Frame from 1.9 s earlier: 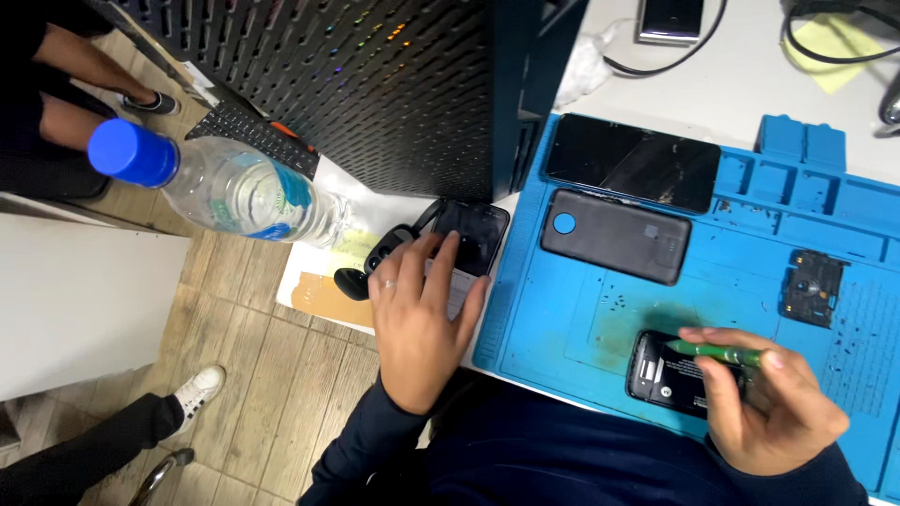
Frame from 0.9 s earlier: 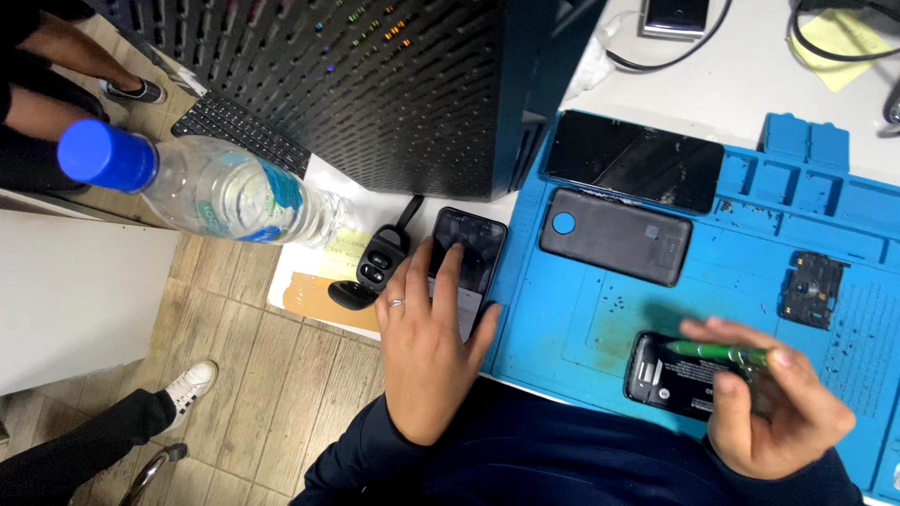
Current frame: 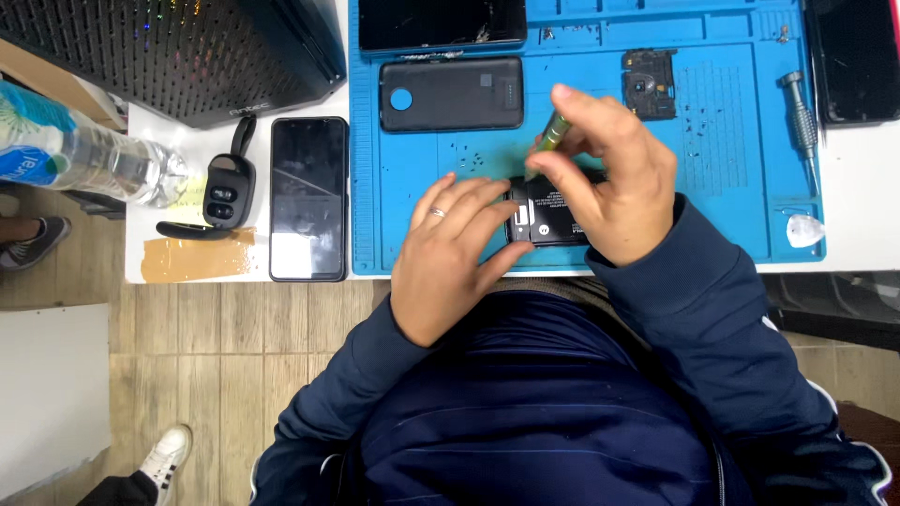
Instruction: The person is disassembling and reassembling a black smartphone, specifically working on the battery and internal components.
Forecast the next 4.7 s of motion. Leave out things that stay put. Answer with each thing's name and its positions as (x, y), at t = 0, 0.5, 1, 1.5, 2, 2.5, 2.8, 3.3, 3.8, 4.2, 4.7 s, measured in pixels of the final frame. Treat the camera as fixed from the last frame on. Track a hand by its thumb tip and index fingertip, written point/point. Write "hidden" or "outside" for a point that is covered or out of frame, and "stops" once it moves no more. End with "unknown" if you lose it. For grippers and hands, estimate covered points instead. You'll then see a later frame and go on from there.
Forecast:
green precision screwdriver: (553, 135) (560, 133) (558, 130) (559, 129) (555, 132) (576, 165) (567, 176) (583, 171) (781, 187) (830, 182) (753, 206)
left hand: (533, 244)/(516, 209) (530, 244)/(519, 211) (528, 244)/(519, 213) (526, 242)/(516, 215) (523, 240)/(515, 214) (483, 221)/(499, 208) (481, 221)/(497, 208) (477, 218)/(492, 205) (481, 217)/(495, 204) (436, 189)/(435, 161) (447, 175)/(455, 166)
right hand: (538, 149)/(559, 96) (546, 141)/(570, 91) (541, 138)/(569, 89) (540, 143)/(574, 92) (548, 141)/(567, 99) (572, 176)/(612, 125) (564, 182)/(601, 130) (588, 172)/(628, 119) (808, 171)/(870, 123) (877, 163)/outside (788, 188)/(794, 109)

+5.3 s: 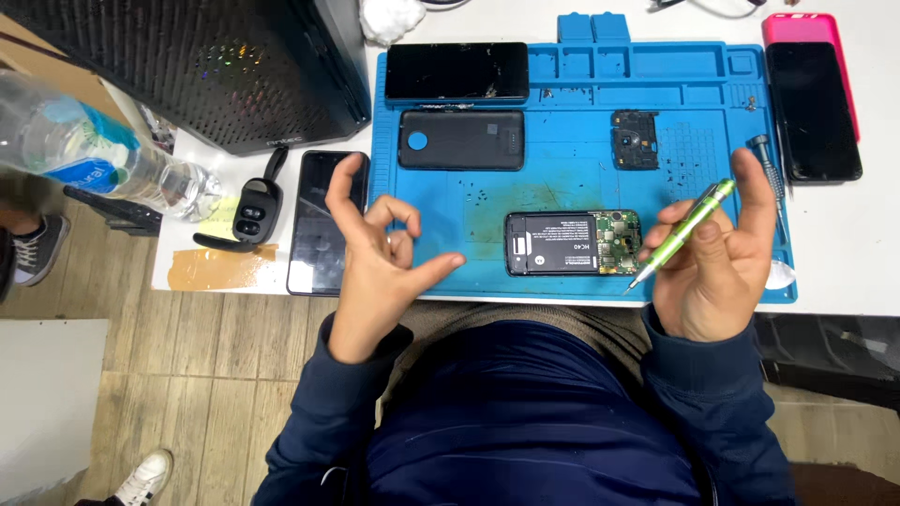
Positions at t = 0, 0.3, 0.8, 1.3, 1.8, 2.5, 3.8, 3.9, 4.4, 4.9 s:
green precision screwdriver: (685, 232) (698, 225) (699, 219) (691, 221) (691, 225) (687, 227) (548, 237) (547, 237) (541, 238) (519, 258)
left hand: (462, 252)/(368, 162) (441, 247)/(384, 166) (456, 212)/(428, 158) (459, 182)/(454, 187) (487, 230)/(492, 237) (503, 260)/(506, 266) (498, 268)/(503, 261) (497, 268)/(502, 262) (497, 267)/(499, 265) (490, 268)/(488, 276)
right hand: (705, 223)/(746, 156) (726, 209)/(743, 150) (724, 202)/(736, 148) (714, 203)/(732, 149) (716, 206)/(733, 151) (711, 209)/(729, 153) (550, 242)/(578, 193) (546, 241)/(575, 194) (539, 242)/(565, 197) (515, 264)/(517, 232)

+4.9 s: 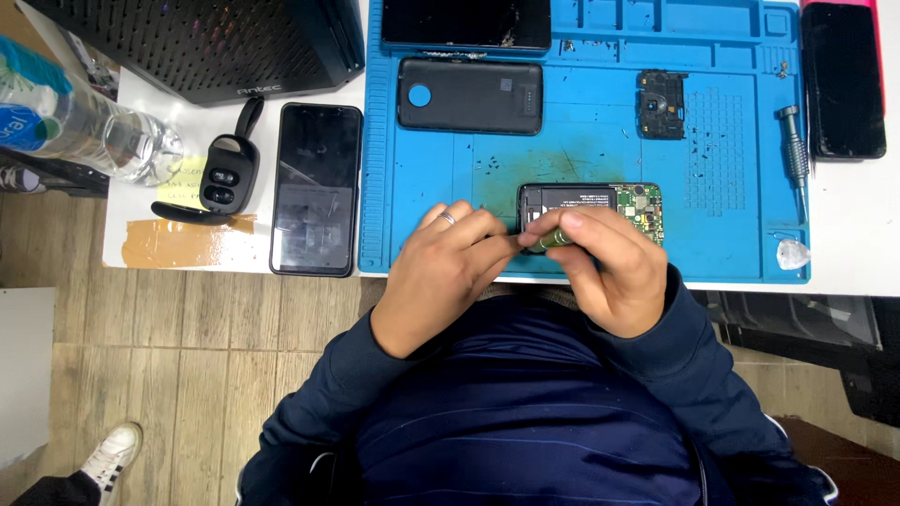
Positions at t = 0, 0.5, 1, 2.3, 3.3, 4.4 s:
green precision screwdriver: (553, 239) (552, 230) (543, 241) (553, 242) (553, 237) (682, 245)
right hand: (545, 244)/(556, 210) (549, 239)/(566, 201) (544, 250)/(555, 222) (551, 250)/(576, 225) (548, 247)/(576, 211) (662, 245)/(762, 235)

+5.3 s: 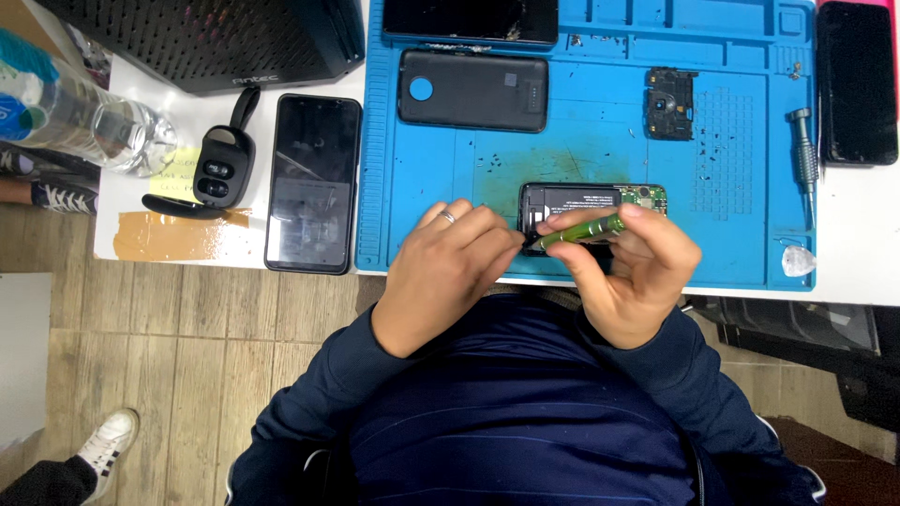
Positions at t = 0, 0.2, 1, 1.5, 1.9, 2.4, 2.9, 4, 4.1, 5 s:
green precision screwdriver: (577, 232) (577, 232) (556, 236) (636, 225) (646, 206) (565, 109) (541, 94) (632, 204) (622, 207) (613, 211)
right hand: (551, 246)/(625, 217) (552, 245)/(621, 216) (547, 247)/(583, 220) (612, 234)/(692, 200) (630, 203)/(719, 177) (551, 115)/(605, 50) (529, 102)/(572, 39) (621, 211)/(689, 157) (611, 214)/(677, 160) (606, 216)/(663, 164)

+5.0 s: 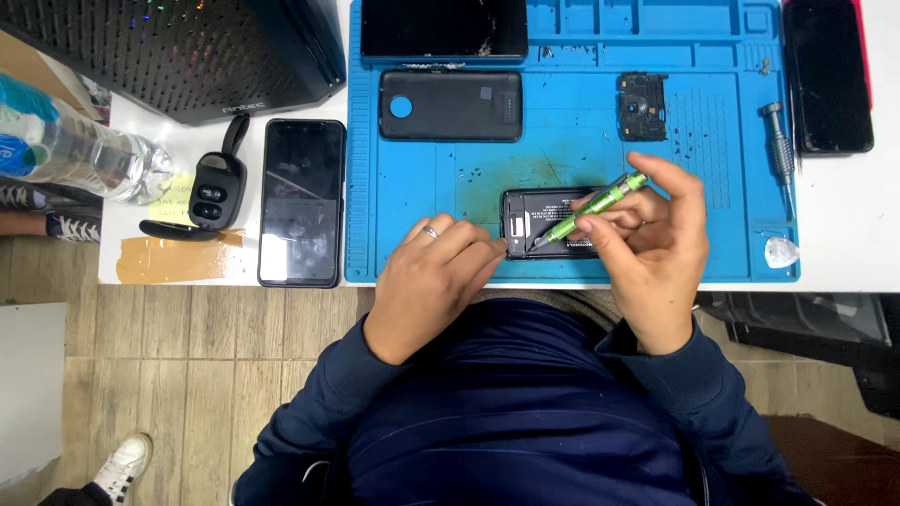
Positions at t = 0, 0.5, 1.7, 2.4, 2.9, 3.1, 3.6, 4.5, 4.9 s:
green precision screwdriver: (588, 211) (590, 214) (580, 230) (548, 262) (551, 256) (552, 253) (543, 254) (554, 252) (550, 251)
left hand: (503, 249)/(498, 248) (502, 250)/(497, 248) (520, 284)/(517, 266) (517, 284)/(510, 270) (512, 285)/(502, 272) (512, 283)/(501, 270) (510, 282)/(498, 272) (511, 282)/(501, 272) (511, 282)/(493, 276)
right hand: (582, 217)/(631, 163) (578, 223)/(634, 172) (573, 241)/(634, 187) (541, 276)/(563, 245) (554, 268)/(572, 234) (549, 259)/(576, 233) (549, 261)/(565, 234) (555, 258)/(583, 236) (547, 259)/(579, 241)

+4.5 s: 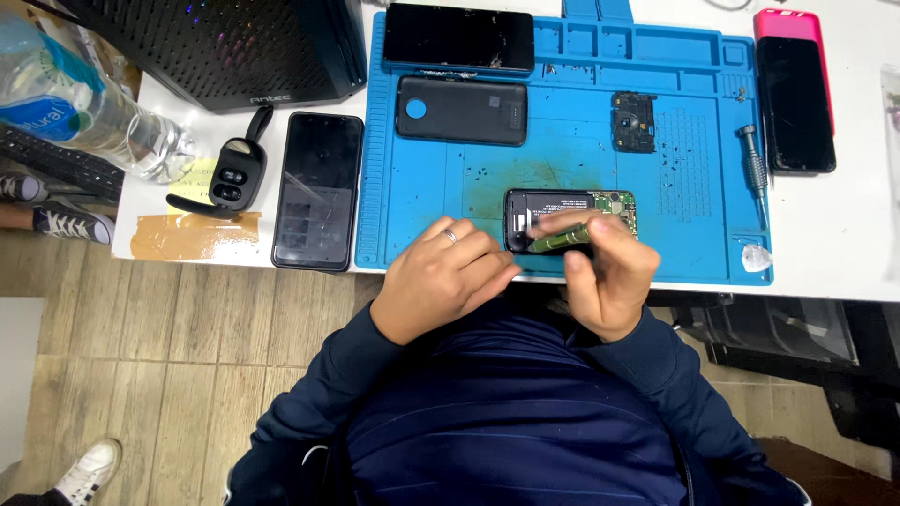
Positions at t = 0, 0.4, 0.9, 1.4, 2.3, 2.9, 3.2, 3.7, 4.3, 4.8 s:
right hand: (559, 246)/(588, 222) (551, 248)/(584, 229) (552, 244)/(580, 205) (540, 250)/(570, 216) (552, 245)/(578, 203) (561, 244)/(580, 221) (548, 244)/(584, 206) (554, 244)/(597, 213) (549, 242)/(595, 206) (543, 246)/(581, 214)

